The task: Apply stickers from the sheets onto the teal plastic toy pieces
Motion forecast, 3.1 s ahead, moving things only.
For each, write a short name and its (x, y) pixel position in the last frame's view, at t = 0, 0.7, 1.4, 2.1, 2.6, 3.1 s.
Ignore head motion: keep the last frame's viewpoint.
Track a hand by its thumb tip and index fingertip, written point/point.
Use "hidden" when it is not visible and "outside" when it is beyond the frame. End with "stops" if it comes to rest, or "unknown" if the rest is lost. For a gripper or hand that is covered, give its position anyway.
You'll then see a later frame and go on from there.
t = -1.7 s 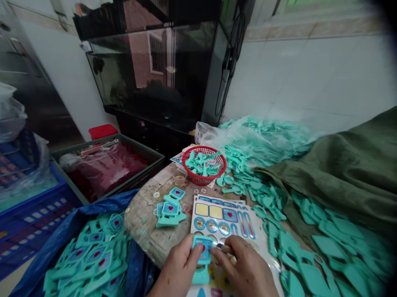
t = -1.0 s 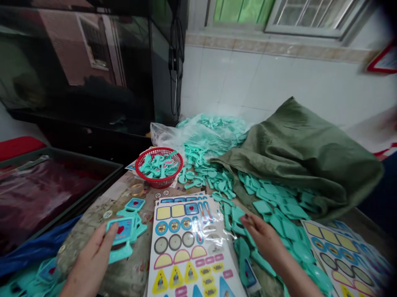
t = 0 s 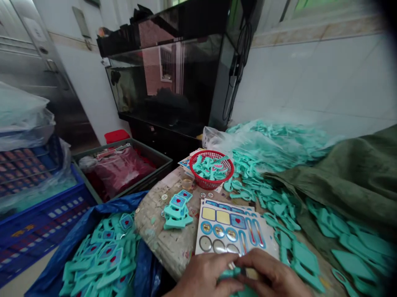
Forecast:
teal toy monitor piece: (239, 282) (221, 242) (225, 246) stops
blue heart sticker: (238, 221) (238, 221) (244, 221) (231, 238) (226, 235) (224, 237)
left hand: (243, 288)/(244, 258) (222, 232)/(221, 232) (227, 238)/(225, 237) (220, 232)/(222, 229) unknown
right hand: (242, 274)/(234, 268) (253, 223)/(252, 227) (251, 223)/(257, 233) (241, 245)/(248, 256) (237, 243)/(242, 252) (234, 243)/(240, 253)

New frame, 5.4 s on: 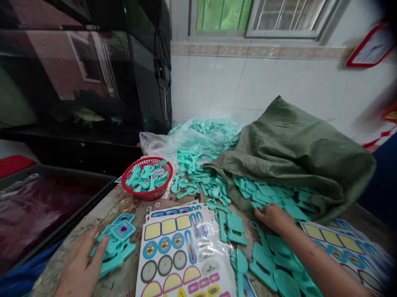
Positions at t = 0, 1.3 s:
colorful sticker sheet: (183, 260) (188, 275)
left hand: (105, 234)/(101, 226) (109, 283)/(118, 264)
right hand: (255, 209)/(261, 215) (210, 263)/(221, 261)

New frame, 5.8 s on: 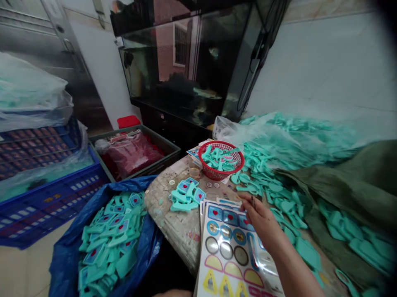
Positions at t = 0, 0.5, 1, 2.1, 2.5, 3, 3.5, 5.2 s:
teal toy monitor piece: hidden (203, 265) (211, 256) (212, 258) (208, 268) (205, 277) (205, 277) (189, 192)
blue heart sticker: (214, 212) (214, 212) (214, 212) (225, 239) (210, 259) (204, 264) (205, 265) (191, 188)
small metal tool: (252, 201) hidden hidden hidden hidden hidden hidden (224, 224)
right hand: (242, 197)/(237, 194) (230, 214)/(227, 215) (229, 215)/(228, 219) (235, 243)/(242, 252) (219, 265)/(231, 269) (213, 269)/(226, 271) (214, 269)/(226, 272) (211, 221)/(215, 229)

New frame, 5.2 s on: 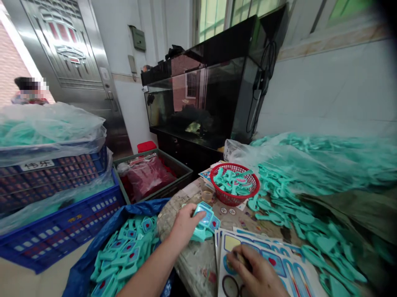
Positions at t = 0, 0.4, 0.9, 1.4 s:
teal toy monitor piece: (202, 218) (205, 217) (208, 223) (195, 223)
blue heart sticker: (203, 214) (207, 213) (209, 220) (196, 218)
stack of stickered teal toy pieces: (205, 226) (206, 225) (208, 231) (200, 234)
small metal tool: (243, 261) (240, 238) (238, 241) (237, 244)
left hand: (205, 212)/(202, 214) (212, 222)/(207, 214) (215, 233)/(209, 221) (203, 225)/(196, 220)
right hand: (228, 255)/(234, 267) (229, 235)/(235, 247) unknown

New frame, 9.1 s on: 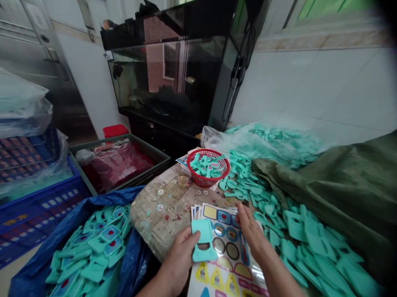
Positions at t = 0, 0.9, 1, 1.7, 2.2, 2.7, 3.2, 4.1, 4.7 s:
teal toy monitor piece: (203, 240) (210, 235) (210, 235) (210, 236) (211, 236) (212, 236) (208, 245) (206, 253) (206, 254)
blue heart sticker: (224, 217) (224, 217) (224, 217) (224, 217) (226, 215) (238, 211) (209, 235) (207, 241) (205, 242)
left hand: (203, 230)/(209, 229) (210, 227)/(213, 225) stops
right hand: (240, 206)/(232, 206) (237, 222)/(236, 226) (240, 221)/(238, 225) (239, 223)/(237, 227) (233, 218)/(238, 225) (244, 216)/(247, 226) (219, 243)/(224, 250) (217, 249)/(221, 253) (216, 249)/(220, 255)

